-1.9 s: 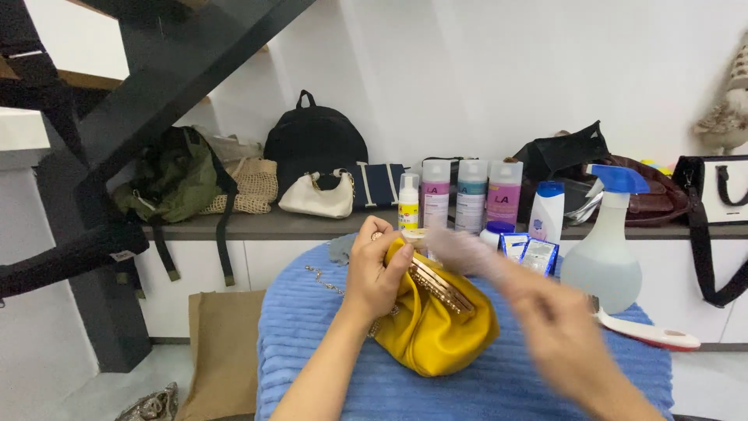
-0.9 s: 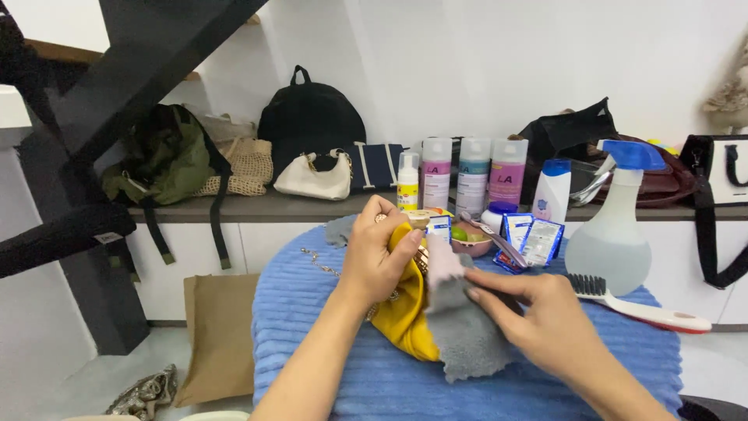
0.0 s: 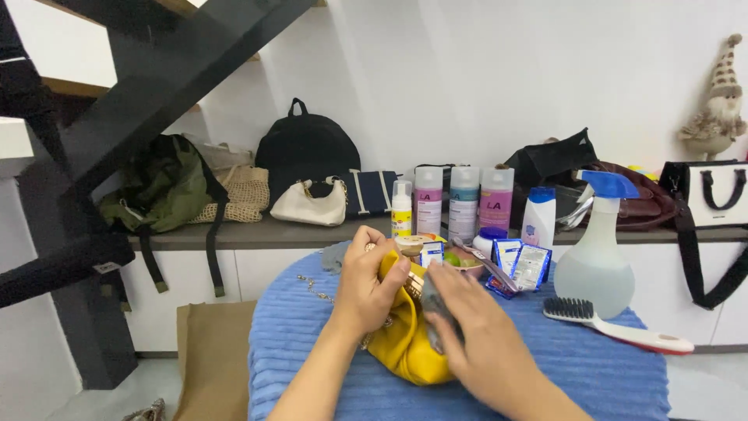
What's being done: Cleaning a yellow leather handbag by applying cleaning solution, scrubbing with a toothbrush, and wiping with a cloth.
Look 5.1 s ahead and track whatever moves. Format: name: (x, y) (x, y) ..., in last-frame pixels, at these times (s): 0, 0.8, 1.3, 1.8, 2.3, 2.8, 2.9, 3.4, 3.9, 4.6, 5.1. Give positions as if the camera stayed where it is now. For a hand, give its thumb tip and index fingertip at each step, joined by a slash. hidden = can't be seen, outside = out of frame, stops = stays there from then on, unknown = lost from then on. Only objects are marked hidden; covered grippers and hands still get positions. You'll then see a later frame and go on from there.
yellow leather handbag: (407, 325) (417, 325) (425, 322) (409, 323) (408, 327) (404, 311) (414, 311) (429, 306) (427, 305) (434, 309) (439, 307)
grey and pink cloth: (436, 316) (461, 313) (538, 309) (457, 313) (454, 338) (424, 301) (443, 319) (483, 318) (469, 288) (459, 330) (483, 289)
left hand: (403, 258)/(399, 272) (407, 257)/(401, 271) (385, 248)/(388, 267) (384, 244)/(378, 271) (401, 246)/(397, 269) (418, 230)/(401, 259) (431, 233)/(407, 258) (441, 231)/(418, 249) (468, 234)/(444, 258) (478, 239)/(452, 264) (477, 234)/(453, 260)
right hand: (430, 324)/(425, 270) (444, 304)/(433, 291) (541, 310)/(532, 288) (474, 361)/(446, 321) (450, 357)/(441, 354) (432, 332)/(418, 298) (441, 347)/(428, 316) (495, 334)/(476, 312) (469, 314)/(469, 306) (468, 346)/(445, 342) (484, 312)/(462, 294)

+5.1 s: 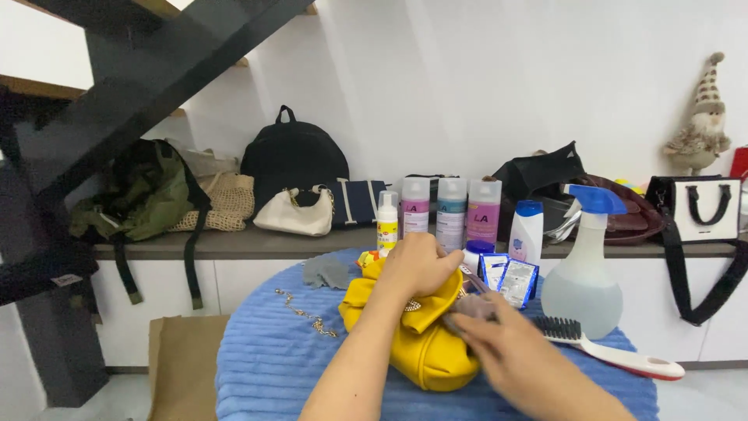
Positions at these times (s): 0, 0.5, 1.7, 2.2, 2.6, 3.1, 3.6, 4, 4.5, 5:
yellow leather handbag: (423, 330) (416, 334) (411, 335) (416, 331) (420, 323) (421, 329) (417, 333) (406, 340) (413, 341) (407, 343)
grey and pink cloth: (470, 311) (465, 340) (463, 346) (456, 355) (432, 372) (526, 345) (537, 339) (460, 364) (469, 402) (471, 350)
left hand: (464, 252)/(439, 280) (464, 256)/(437, 283) (462, 256)/(437, 285) (461, 256)/(432, 285) (457, 253)/(427, 279) (439, 247)/(411, 271) (434, 249)/(403, 259) (439, 256)/(404, 266) (449, 259)/(420, 283) (437, 252)/(404, 270)
right hand: (470, 337)/(448, 317) (464, 359)/(441, 343) (441, 387)/(430, 347) (444, 403)/(421, 360) (447, 399)/(421, 365) (515, 341)/(501, 317) (524, 329)/(512, 310) (454, 385)/(440, 342) (455, 388)/(451, 389) (470, 339)/(453, 326)

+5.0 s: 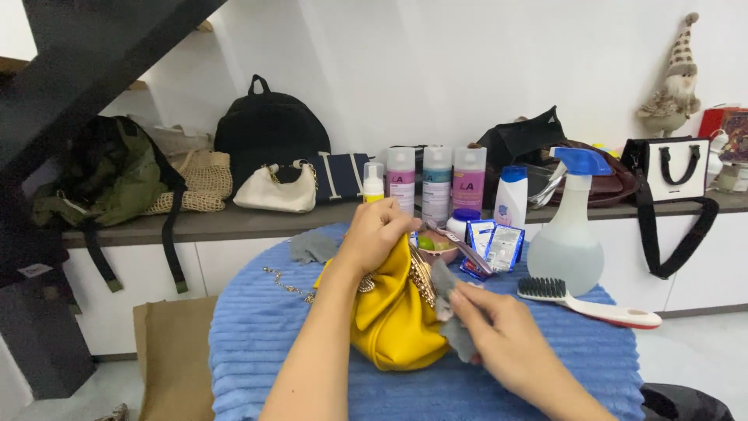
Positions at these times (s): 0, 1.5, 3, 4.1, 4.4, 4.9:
yellow leather handbag: (393, 306) (373, 316) (324, 300) (328, 326) (326, 337) (299, 282)
grey and pink cloth: (453, 309) (431, 348) (397, 349) (324, 287) (321, 311) (359, 286)
left hand: (419, 219)/(387, 238) (399, 254)/(394, 265) (282, 239)/(290, 235) (297, 241)/(311, 258) (305, 248)/(314, 267) (245, 243)/(259, 258)
right hand: (451, 298)/(436, 288) (404, 364)/(434, 383) (412, 360)/(380, 334) (358, 291)/(322, 268) (351, 309)/(328, 314) (386, 299)/(360, 254)

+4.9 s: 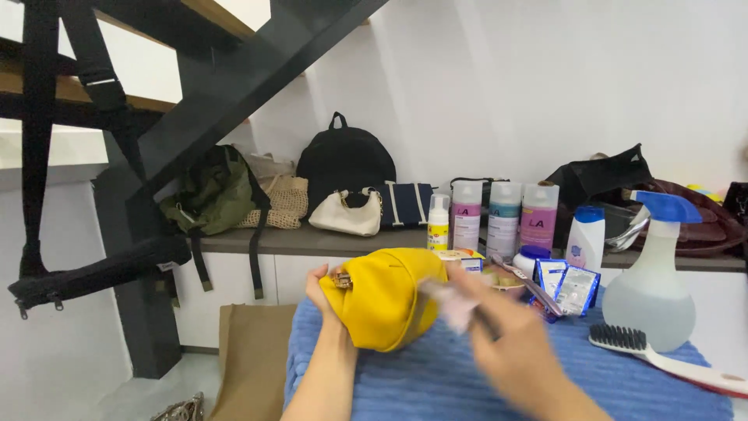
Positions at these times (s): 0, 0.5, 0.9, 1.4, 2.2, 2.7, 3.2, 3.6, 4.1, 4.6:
yellow leather handbag: (383, 297) (401, 316) (466, 344) (481, 331) (442, 320) (445, 310) stops
grey and pink cloth: (456, 304) (489, 353) (573, 348) (593, 348) stops
purple toothbrush: (532, 287) (532, 287) (532, 287) (539, 286) (542, 250) (577, 233) (486, 244) (568, 221) (618, 231) (611, 226)
blue and white sachet: (480, 274) (480, 274) (480, 274) hidden hidden hidden hidden (531, 249) (585, 262) (564, 250)
left hand: (340, 257)/(350, 271) (336, 252)/(353, 270) (438, 282)/(441, 274) (464, 279)/(489, 220) (369, 273)/(378, 250) (329, 281)/(340, 266) (321, 278)/(337, 277) (352, 254)/(371, 253) (597, 272)/(586, 263) (554, 239)/(561, 251)
right hand: (472, 322)/(449, 276) (511, 355)/(473, 346) (551, 352)/(548, 340) (548, 299)/(550, 278) (540, 283)/(544, 285) (580, 259)/(572, 262) (488, 268)/(496, 271) (540, 244)/(540, 248) (572, 256)/(574, 266) (569, 253)/(568, 270)

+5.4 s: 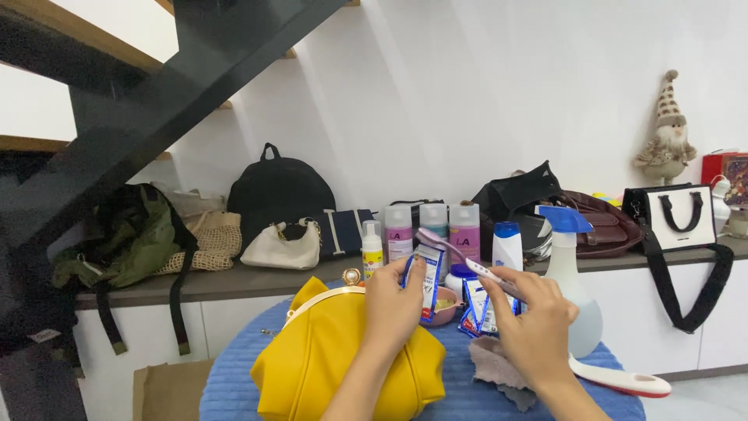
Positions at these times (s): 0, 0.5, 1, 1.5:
purple toothbrush: (472, 264) (465, 282) (480, 280) (486, 277)
left hand: (426, 261)/(417, 255) (424, 277)/(423, 253) (434, 283)/(446, 262) (440, 282)/(441, 264)
right hand: (484, 283)/(485, 275) (485, 292)/(484, 284) (498, 290)/(495, 278) (499, 289)/(496, 275)

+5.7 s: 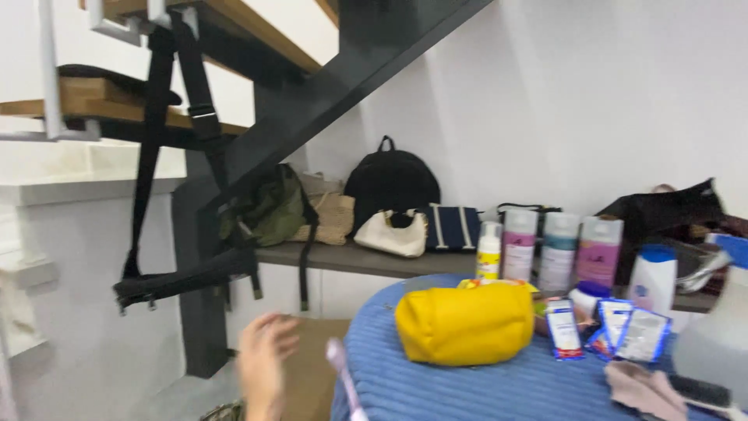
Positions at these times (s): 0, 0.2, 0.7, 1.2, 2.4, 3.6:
yellow leather handbag: (465, 324) (445, 335) (460, 336) (434, 351) stops
purple toothbrush: hidden (493, 319) (555, 297) (505, 303) (487, 327) (460, 331)
left hand: (278, 327)/(280, 319) (386, 277)/(393, 319) (400, 302)/(408, 269) (420, 315)/(408, 320) (400, 328)/(398, 310) (401, 331)/(405, 317)

